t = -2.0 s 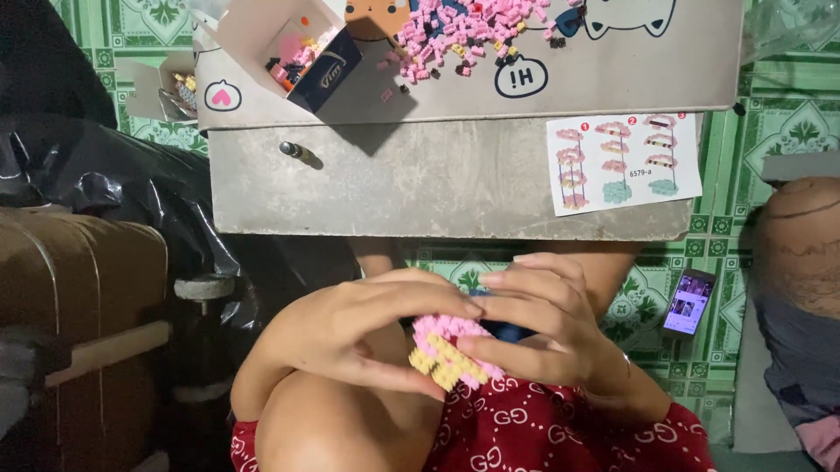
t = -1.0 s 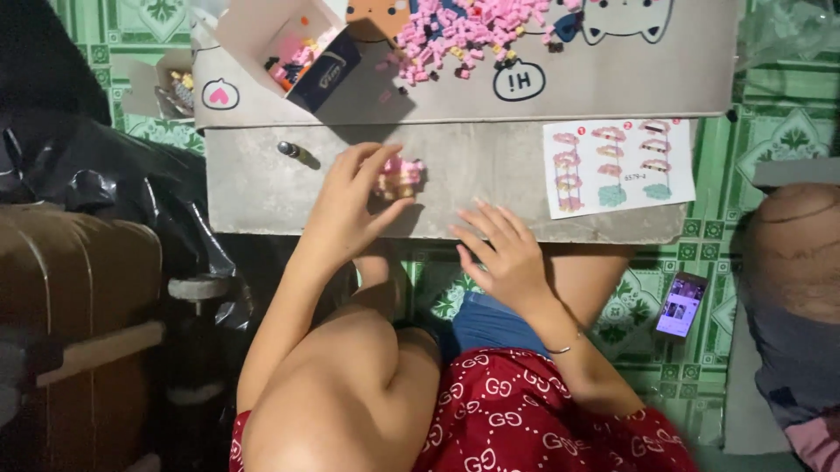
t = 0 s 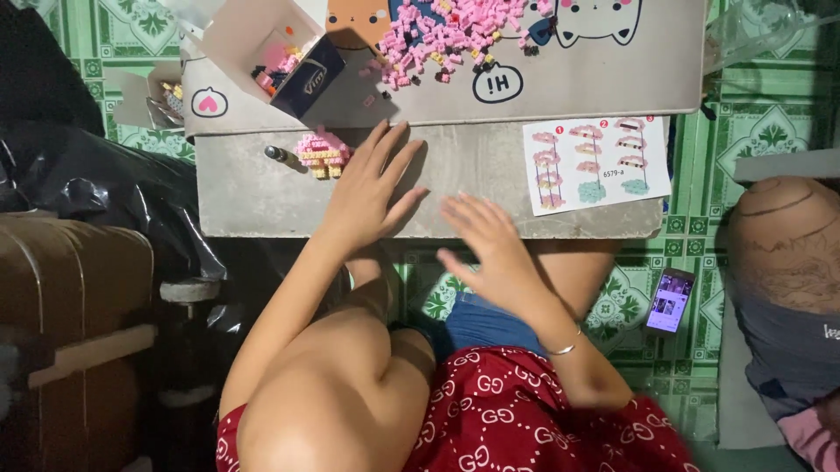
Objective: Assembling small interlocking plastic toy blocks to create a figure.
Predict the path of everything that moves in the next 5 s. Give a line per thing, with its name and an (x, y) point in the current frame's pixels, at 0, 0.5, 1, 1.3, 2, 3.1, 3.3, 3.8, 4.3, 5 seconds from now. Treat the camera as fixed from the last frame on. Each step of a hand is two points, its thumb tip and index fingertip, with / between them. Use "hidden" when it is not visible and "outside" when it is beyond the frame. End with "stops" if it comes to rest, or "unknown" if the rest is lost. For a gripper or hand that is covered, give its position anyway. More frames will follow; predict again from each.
small yellow brick: hidden hidden hidden hidden hidden (459, 177) (459, 177) (459, 177) (459, 177) (415, 181)
left hand: (424, 186)/(422, 141) (421, 178)/(422, 148) (420, 180)/(423, 152) (419, 181)/(420, 156) (418, 182)/(419, 149) (401, 185)/(408, 173) (402, 189)/(412, 178) (404, 188)/(412, 177) (409, 195)/(416, 179) (411, 183)/(411, 176)
right hand: (441, 254)/(437, 212) (481, 75)/(486, 42) (433, 56)/(439, 59) (438, 40)/(442, 40) unknown

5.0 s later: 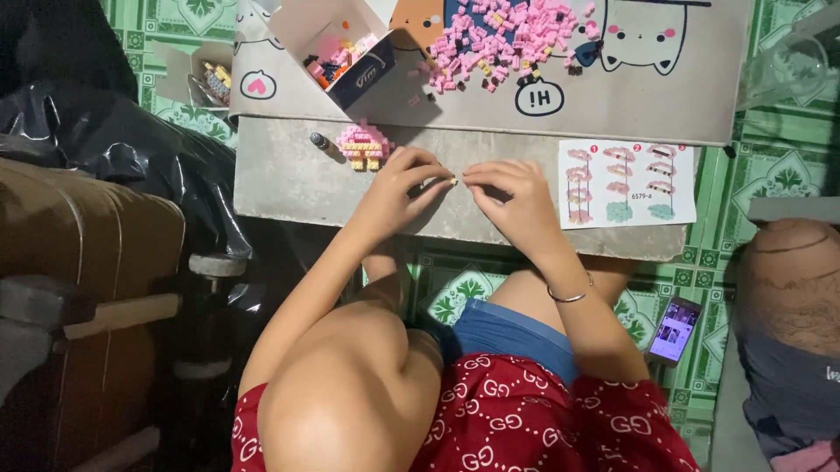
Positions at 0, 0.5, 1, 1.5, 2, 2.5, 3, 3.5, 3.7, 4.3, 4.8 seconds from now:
tiny red brick: hidden (474, 178) (459, 179) (459, 180) (457, 180) (460, 181) stops

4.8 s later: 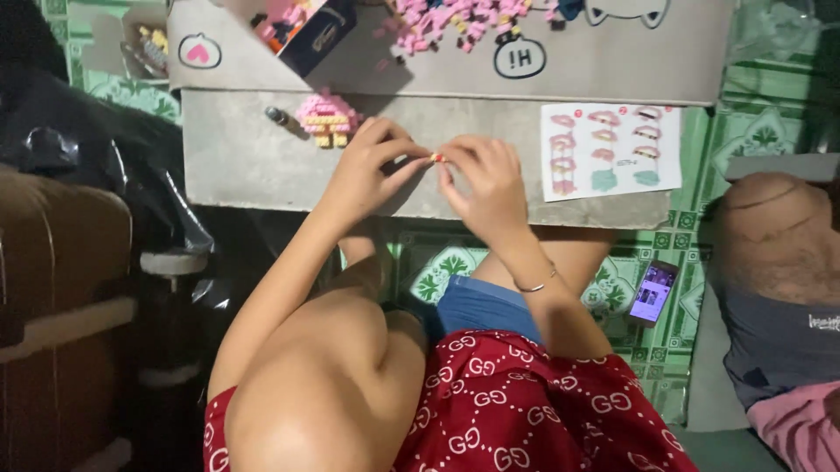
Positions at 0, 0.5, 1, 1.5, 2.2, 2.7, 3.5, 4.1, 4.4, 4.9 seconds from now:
right hand: (445, 164)/(440, 156) (451, 171)/(432, 155) (445, 173)/(432, 150) (469, 50)/(464, 28) (411, 49)/(416, 50) (461, 159)/(455, 157) (469, 166)/(468, 156) (466, 163)/(464, 160) stops

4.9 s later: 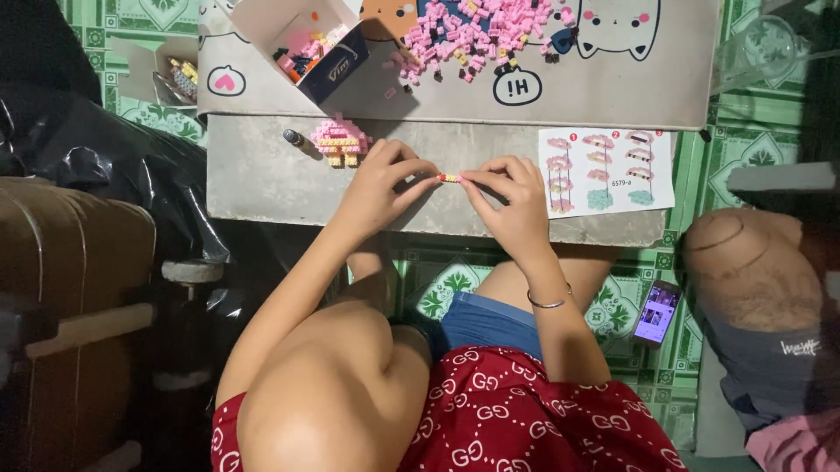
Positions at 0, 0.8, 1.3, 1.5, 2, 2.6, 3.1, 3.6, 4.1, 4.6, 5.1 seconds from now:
small pink brick: hidden hidden hidden hidden hidden hidden hidden (470, 145) (463, 155) (471, 158) (479, 162)
left hand: (438, 181)/(435, 174) (439, 181)/(436, 174) (429, 175)/(438, 162) (426, 172)/(436, 159) (426, 173)/(435, 161) (427, 173)/(435, 162) (426, 172)/(435, 163) (430, 164)/(434, 147) (437, 145)/(436, 143) (426, 132)/(428, 127) (449, 152)/(448, 147)
right hand: (463, 181)/(463, 177) (464, 179)/(461, 180) (526, 60)/(523, 43) (523, 56)/(523, 45) (506, 53)/(507, 56) (472, 77)/(470, 81) (473, 83)/(470, 89) (467, 153)/(466, 140) (463, 157)/(460, 150) (467, 164)/(463, 160) (480, 167)/(474, 161)

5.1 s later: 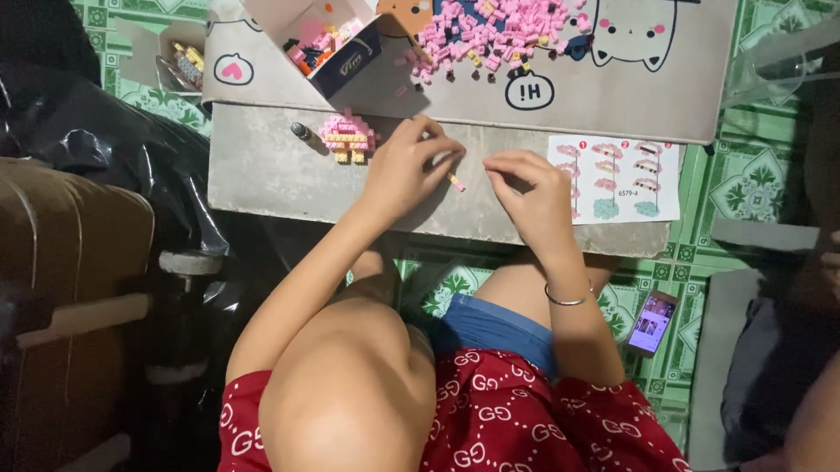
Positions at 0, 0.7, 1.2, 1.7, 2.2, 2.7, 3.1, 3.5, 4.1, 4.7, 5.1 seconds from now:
small yellow brick: hidden hidden hidden hidden (448, 187) (468, 170) stops
small pink brick: (488, 167) (472, 172) (469, 171) (464, 172) (457, 160) (459, 172) stops
left hand: (457, 155)/(457, 150) (463, 173)/(464, 167) (461, 174)/(462, 169) (464, 168)/(462, 170) (453, 159)/(455, 160) (456, 170)/(458, 168) stops
right hand: (489, 172)/(483, 165) (476, 172)/(476, 166) (473, 173)/(472, 169) (467, 178)/(464, 167) (452, 189)/(455, 186) (484, 172)/(480, 170) stops

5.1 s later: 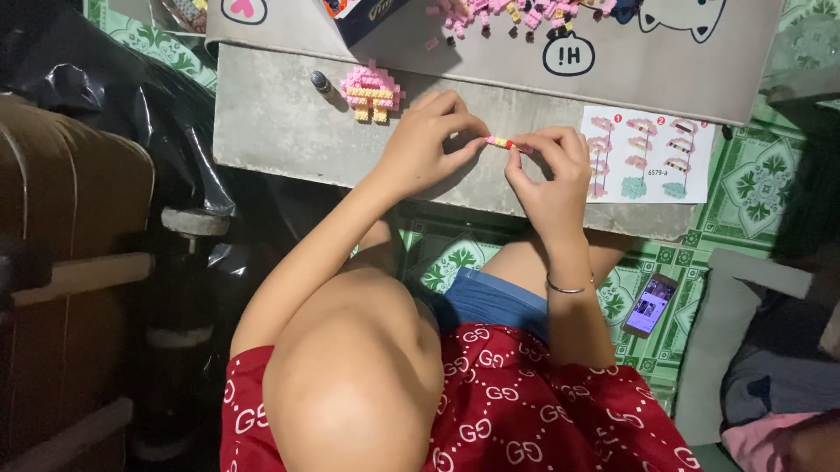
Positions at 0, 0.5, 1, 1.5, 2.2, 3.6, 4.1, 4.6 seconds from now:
tiny red brick: (509, 144) (509, 144) (510, 143) (510, 143) hidden (494, 153) stops
left hand: (487, 140)/(486, 136) (485, 142)/(484, 136) (488, 144)/(487, 137) (489, 145)/(486, 139) (492, 146)/(488, 138) (483, 141)/(499, 125) (548, 343)/(579, 326) (508, 172)/(501, 125)
right hand: (515, 149)/(512, 141) (515, 149)/(513, 141) (515, 149)/(514, 141) (516, 149)/(510, 142) (513, 155)/(504, 150) (562, 36)/(567, 15) (546, 34)/(543, 31) (538, 51)/(532, 38)

